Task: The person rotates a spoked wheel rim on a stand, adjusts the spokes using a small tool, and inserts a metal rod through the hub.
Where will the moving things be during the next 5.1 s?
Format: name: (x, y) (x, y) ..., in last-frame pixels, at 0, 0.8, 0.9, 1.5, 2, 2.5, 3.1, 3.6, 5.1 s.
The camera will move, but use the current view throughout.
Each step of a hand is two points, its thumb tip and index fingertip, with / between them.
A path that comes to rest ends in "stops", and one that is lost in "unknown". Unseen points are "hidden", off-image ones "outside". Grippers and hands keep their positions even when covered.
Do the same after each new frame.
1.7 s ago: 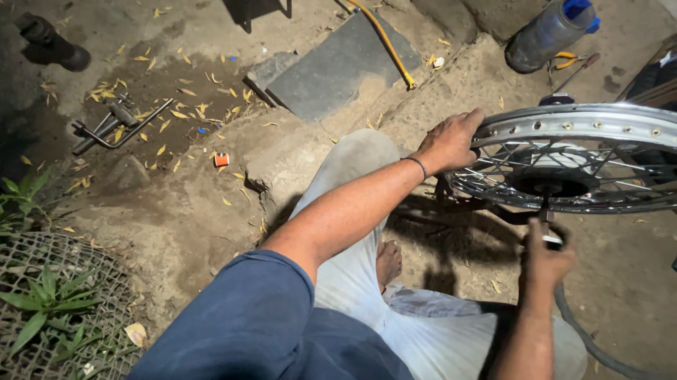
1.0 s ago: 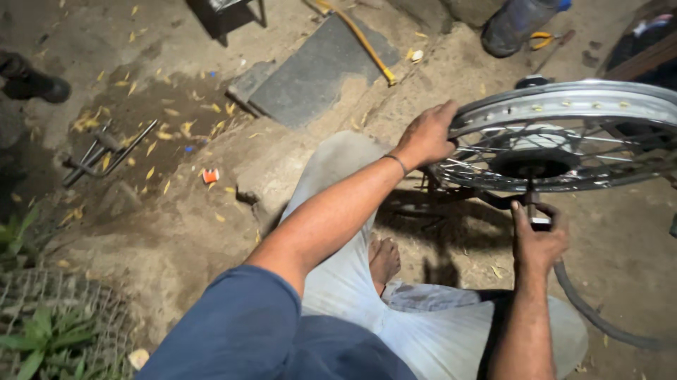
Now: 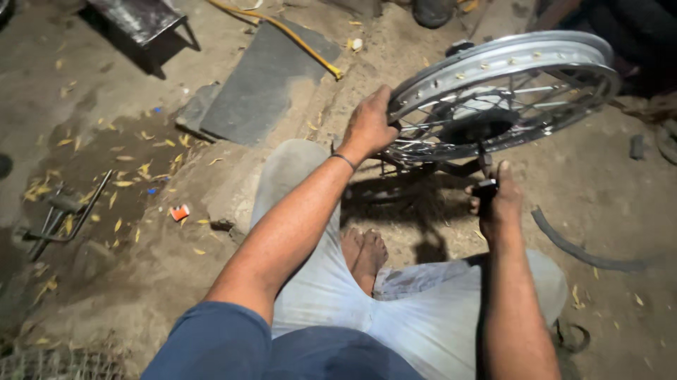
silver spoked wheel rim: (497, 100) (475, 93) (502, 102) (480, 118) (463, 108) (463, 117) (521, 182) (547, 197) (541, 197)
metal wheel truing stand: (423, 174) (423, 174) (423, 174) (423, 174) (423, 174) (423, 174) (401, 143) (424, 155) (488, 175)
left hand: (393, 123)/(391, 96) (395, 122)/(389, 83) (390, 118)/(388, 85) (395, 126)/(400, 102) (404, 119)/(407, 95) (408, 126)/(417, 76) (378, 146)/(377, 124) (389, 130)/(382, 116) (398, 120)/(391, 114)
right hand: (502, 169)/(492, 172) (470, 163)/(494, 159) (489, 166)/(496, 165) (493, 164)/(483, 170) (487, 144)/(519, 95) (519, 112)/(526, 89) (565, 178)/(593, 174) (564, 227)/(607, 235) (540, 232)/(577, 240)

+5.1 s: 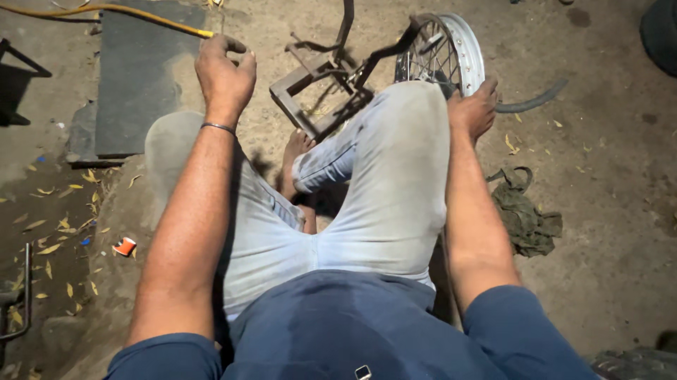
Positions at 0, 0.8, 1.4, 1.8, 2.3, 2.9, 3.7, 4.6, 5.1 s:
silver spoked wheel rim: (439, 58) (465, 76) (452, 118) (442, 51) (376, 50) (298, 79) (303, 111) (311, 129) (313, 130)
left hand: (249, 54)/(238, 51) (258, 44)/(251, 40) (285, 67)/(275, 58) (279, 60)/(268, 52) (279, 48)/(267, 42) (317, 48)/(293, 16) (271, 113)/(272, 106) (276, 125)/(279, 122) (277, 128)/(281, 125)
right hand: (455, 93)/(489, 81) (475, 121)/(506, 131) (464, 147)/(498, 158) (468, 82)/(496, 78) (393, 31)/(388, 4) (325, 139)/(325, 135) (324, 130)/(317, 122) (319, 122)/(325, 115) (318, 124)/(326, 114)

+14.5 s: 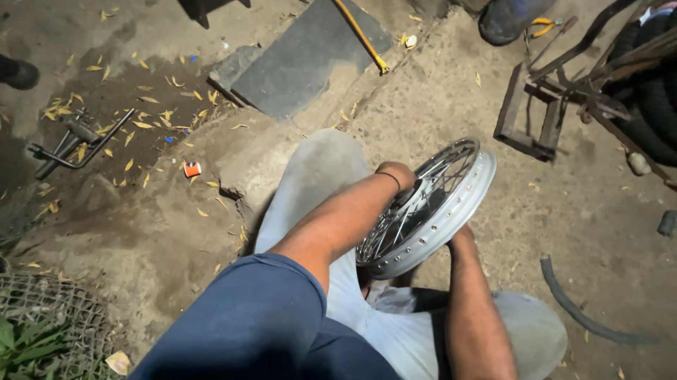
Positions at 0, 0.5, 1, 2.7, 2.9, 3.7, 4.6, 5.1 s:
silver spoked wheel rim: (428, 209) (429, 207) (434, 207) hidden hidden (477, 192) (450, 200) (451, 201)
metal axle rod: hidden hidden hidden hidden hidden (556, 204) (520, 197) (516, 202)

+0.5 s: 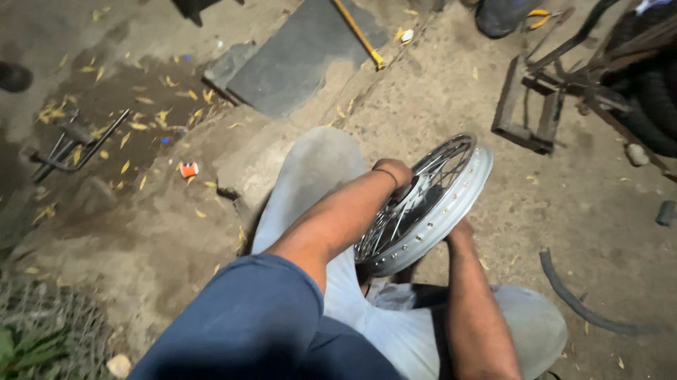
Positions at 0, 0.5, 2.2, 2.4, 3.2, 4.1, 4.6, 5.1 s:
silver spoked wheel rim: (425, 206) (430, 206) hidden hidden (472, 191) (446, 200) stops
metal axle rod: hidden hidden hidden hidden (551, 202) (514, 196) (511, 200) (510, 202)

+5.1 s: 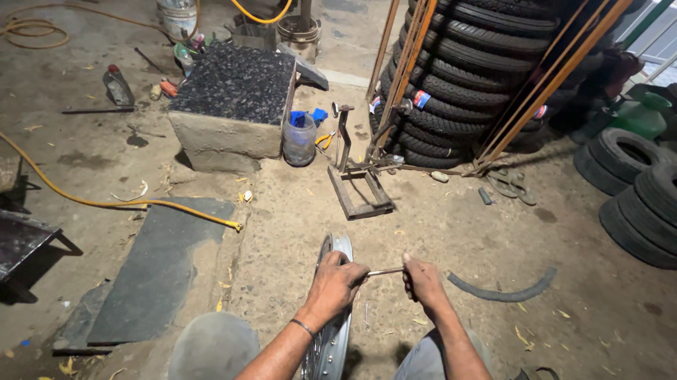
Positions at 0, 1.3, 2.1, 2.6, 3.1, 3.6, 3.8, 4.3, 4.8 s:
silver spoked wheel rim: (330, 311) (334, 312) (338, 301) (341, 301) (345, 296) (348, 288) stops
metal axle rod: (383, 271) (386, 273) (388, 263) stops
left hand: (364, 281)/(366, 273) (366, 279)/(368, 271) (367, 273)/(372, 264) (367, 271)/(372, 261) stops
right hand: (406, 256)/(408, 279) (409, 261)/(407, 276) (414, 257)/(410, 261) (415, 261)/(411, 260) (417, 259)/(414, 261) (419, 260)/(415, 263) (419, 261)/(415, 264) (418, 262)/(415, 266) (416, 261)/(413, 260)

